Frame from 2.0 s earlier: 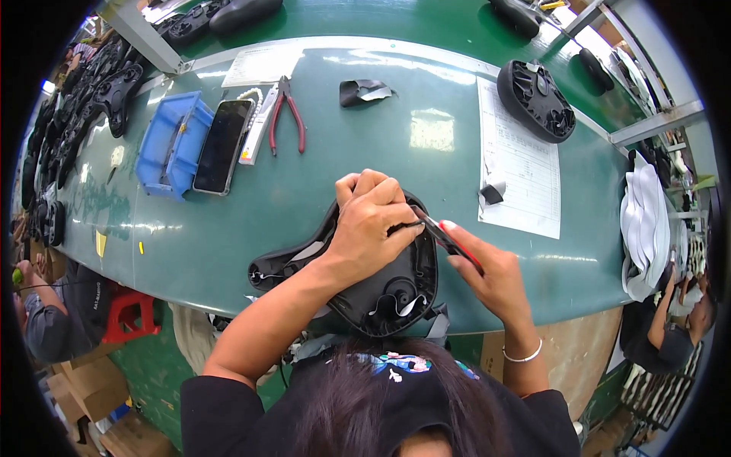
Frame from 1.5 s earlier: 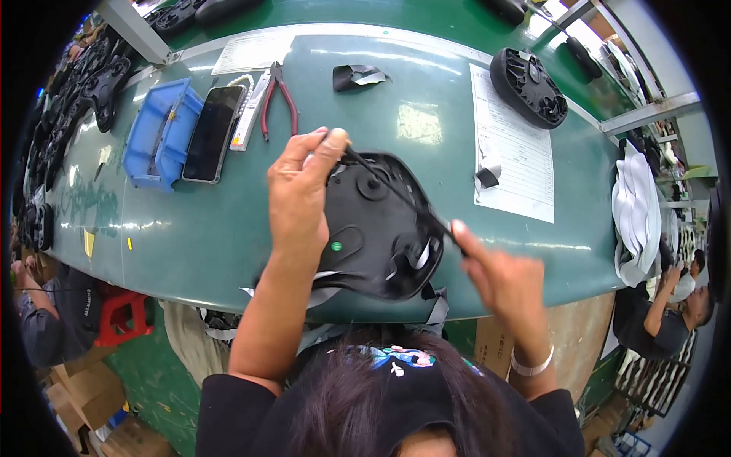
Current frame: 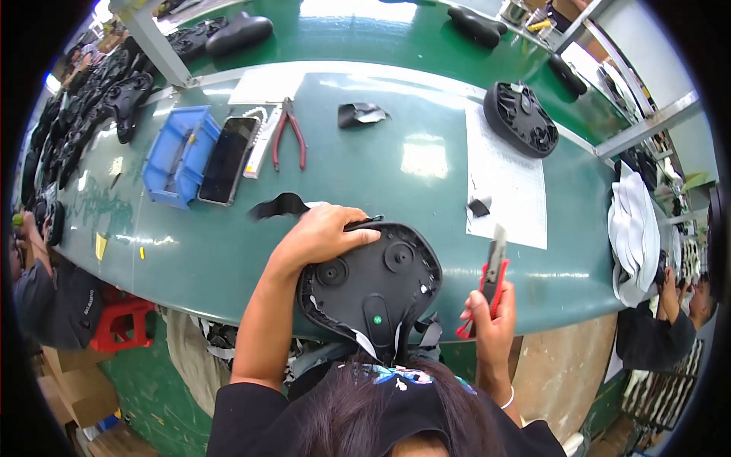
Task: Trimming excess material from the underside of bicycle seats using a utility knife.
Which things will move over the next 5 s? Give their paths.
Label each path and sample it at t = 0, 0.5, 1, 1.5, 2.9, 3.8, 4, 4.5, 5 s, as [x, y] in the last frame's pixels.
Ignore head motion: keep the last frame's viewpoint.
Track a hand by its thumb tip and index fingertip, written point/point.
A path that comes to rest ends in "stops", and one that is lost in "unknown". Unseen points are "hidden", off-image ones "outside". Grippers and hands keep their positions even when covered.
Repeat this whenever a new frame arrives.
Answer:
red utility knife: [491, 280] [453, 228] [483, 50] [476, 39] [441, 236] [455, 209] [474, 225] [439, 252] [442, 243]
black bicycle seat: [370, 286] [343, 1] [254, 18] stops
black bicycle seat: [475, 26] [475, 26] [475, 26] [456, 17] [361, 212] [364, 254] [365, 259] [368, 249] [370, 245]
black and gray cover scrap: [361, 114] [352, 147] hidden hidden hidden hidden hidden hidden hidden
small black cover scrap: [479, 207] [407, 222] hidden hidden hidden hidden hidden hidden hidden
black and white trim strip: hidden hidden hidden hidden hidden [428, 218] [383, 236] [350, 184] [385, 162]
left hand: [372, 226]/[356, 218] [396, 179]/[394, 172] [397, 139]/[396, 151] [401, 149]/[396, 158] [358, 166]/[358, 169] [389, 241]/[378, 207] [405, 227]/[392, 227] [381, 179]/[398, 209] [383, 205]/[362, 207]
right hand: [473, 294]/[483, 283] [457, 237]/[456, 211] [465, 50]/[471, 45] [464, 29]/[476, 31] [454, 269]/[445, 232] [437, 231]/[447, 191] [459, 252]/[478, 207] [444, 284]/[443, 244] [450, 267]/[446, 231]

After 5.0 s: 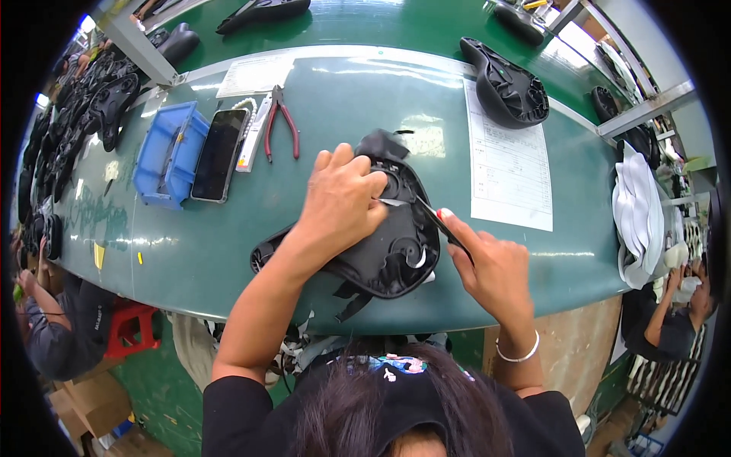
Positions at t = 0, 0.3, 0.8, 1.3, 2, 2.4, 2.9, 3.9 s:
red utility knife: [445, 228] [446, 236] [462, 235] [488, 218] [507, 253] [591, 190] [534, 134] [444, 218]
black bicycle seat: [371, 234] [360, 230] [394, 270] [406, 242] [418, 240] [408, 283] [253, 39] [253, 39]
black bicycle seat: [507, 87] [507, 87] [507, 87] [507, 87] [507, 87] [507, 87] [520, 90] [358, 201]
black and white trim strip: [383, 146] [347, 166] [125, 184] hidden hidden hidden hidden hidden
left hand: [382, 191]/[360, 195] [298, 134]/[324, 145] [72, 245]/[71, 240] [376, 258]/[358, 231] [414, 277]/[353, 220] [350, 264]/[359, 220] [427, 170]/[422, 166] [352, 147]/[347, 148]
right hand: [455, 253]/[449, 216] [472, 255]/[458, 225] [495, 261]/[474, 228] [491, 235]/[478, 204] [469, 284]/[503, 240] [572, 197]/[586, 189] [523, 132]/[526, 122] [460, 249]/[447, 212]

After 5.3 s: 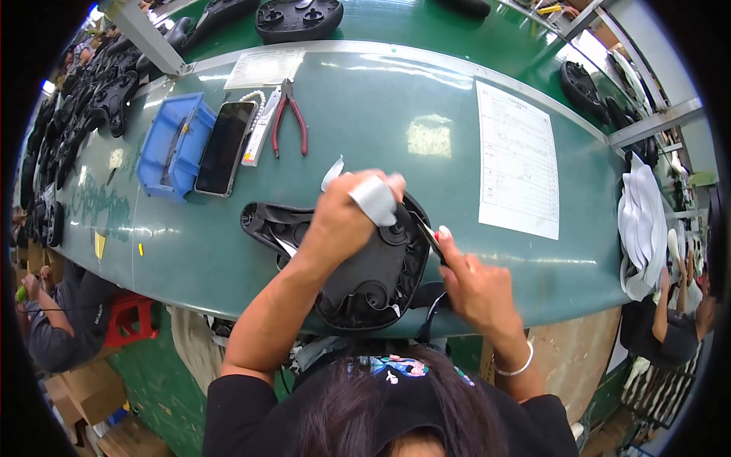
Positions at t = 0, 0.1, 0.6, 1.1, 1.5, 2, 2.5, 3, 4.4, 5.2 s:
red utility knife: [433, 241] [430, 265] [442, 240] [449, 210] [474, 253] [475, 308] [465, 194] [444, 250] [402, 17] [495, 49]
black bicycle seat: [360, 263] [357, 256] [358, 233] [392, 269] [392, 273] [408, 273] [378, 232] [361, 229] outside [256, 34]
black bicycle seat: [465, 6] [465, 6] [465, 6] [465, 6] [465, 6] [465, 6] [465, 6] [465, 6] [465, 6] [441, 3]
black and white trim strip: [375, 200] [301, 170] [332, 149] [283, 265] [397, 218] [360, 180] [270, 186] stops
left hand: [394, 188]/[391, 208] [308, 137]/[320, 159] [324, 130]/[316, 142] [193, 230]/[254, 289] [353, 225]/[337, 201] [227, 97]/[267, 124] [420, 258]/[389, 264] [418, 245]/[409, 253] [409, 136]/[405, 139] [397, 116]/[397, 122]
right hand: [442, 272]/[440, 232] [437, 299]/[438, 257] [461, 266]/[449, 231] [474, 221]/[447, 198] [497, 274]/[483, 239] [474, 331]/[483, 295] [439, 207]/[466, 174] [458, 275]/[463, 230] [388, 12]/[398, 6] [473, 60]/[474, 46]

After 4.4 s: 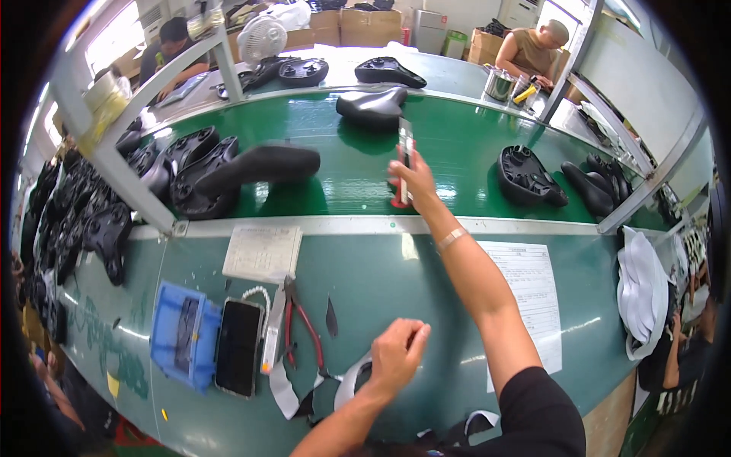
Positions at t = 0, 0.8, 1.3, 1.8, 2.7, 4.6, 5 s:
red utility knife: [404, 166] [512, 235] [484, 412] [467, 412] [487, 388] [487, 417] [500, 425]
black bicycle seat: [260, 167] [229, 268] stops
black bicycle seat: [372, 107] [464, 249] [403, 421] [399, 435] outside [428, 439] [427, 444]
long black trim strip: hidden hidden hidden hidden [453, 419] [259, 420] [368, 390]
left hand: [426, 329]/[422, 329] [413, 309]/[413, 307] [370, 370]/[374, 357] [381, 388]/[373, 372] [399, 439]/[386, 416] [272, 399]/[271, 368] [434, 406]/[425, 392]
right hand: [391, 163]/[399, 150] [490, 254]/[490, 234] [464, 438]/[472, 411] [473, 427]/[463, 410] [469, 407]/[476, 367] [504, 431]/[496, 410] [512, 439]/[497, 422]

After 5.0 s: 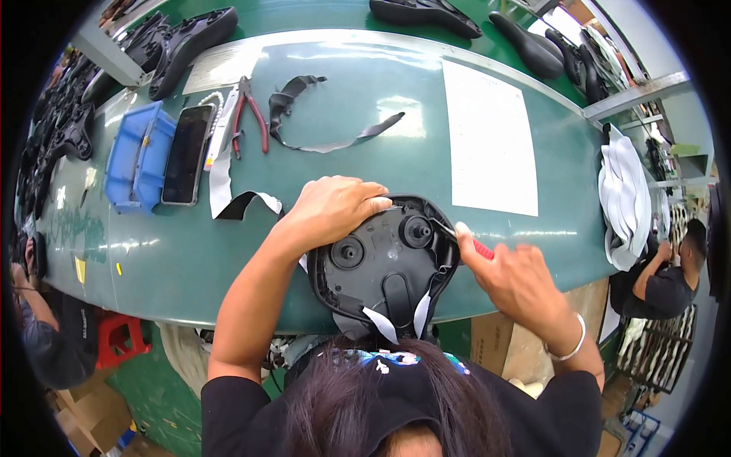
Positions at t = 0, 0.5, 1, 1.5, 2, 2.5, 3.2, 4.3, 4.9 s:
red utility knife: [468, 241] [430, 206] [431, 191] [436, 258] [432, 233] [424, 287] [463, 239] [330, 0] [431, 126]
black bicycle seat: [383, 265] [374, 272] [354, 281] [353, 277] [347, 268] [318, 251] [330, 260] outside [205, 27]
black bicycle seat: [423, 13] [423, 13] [423, 13] [423, 13] [423, 13] [423, 13] [423, 13] outside [360, 157]
black and white trim strip: hidden hidden [392, 223] [356, 215] [243, 160] [255, 177] stops
left hand: [386, 202]/[378, 195] [368, 210]/[358, 201] [399, 231]/[380, 214] [329, 177]/[325, 197] [263, 182]/[276, 188] [359, 282]/[359, 273] [300, 198]/[281, 196] [346, 110]/[341, 113] [342, 112]/[346, 121]
right hand: [484, 266]/[463, 233] [434, 237]/[440, 185] [424, 223]/[434, 166] [449, 284]/[431, 240] [411, 263]/[449, 199] [427, 295]/[420, 261] [452, 267]/[456, 233] [316, 0]/outside [425, 146]/[426, 119]

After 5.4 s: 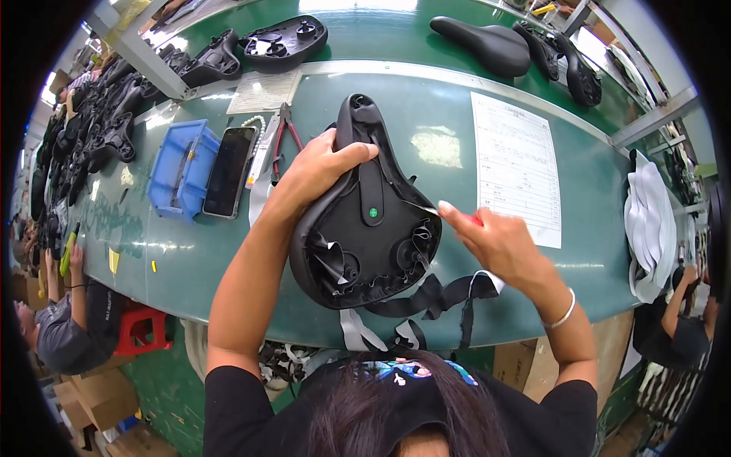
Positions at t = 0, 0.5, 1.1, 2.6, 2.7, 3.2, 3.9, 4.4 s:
red utility knife: [457, 216] [471, 275] [424, 235] [458, 220] [449, 218] [478, 272] [492, 304] [515, 137]
black bicycle seat: [365, 217] [349, 262] [350, 286] [381, 253] [394, 285] [400, 290] [400, 294] [324, 12]
black and white trim strip: hidden hidden [402, 248] [379, 211] [318, 252] [277, 223] [374, 215] [415, 246]
left hand: [369, 148]/[363, 152] [303, 208]/[299, 195] [402, 240]/[390, 219] [298, 185]/[336, 188] [295, 227]/[346, 249] [240, 225]/[263, 214] [359, 202]/[357, 199] [412, 209]/[414, 205]
right hand: [464, 242]/[443, 207] [445, 299]/[461, 257] [420, 268]/[427, 218] [473, 247]/[453, 221] [472, 229]/[448, 209] [496, 302]/[483, 267] [474, 316]/[493, 283] [491, 141]/[503, 129]

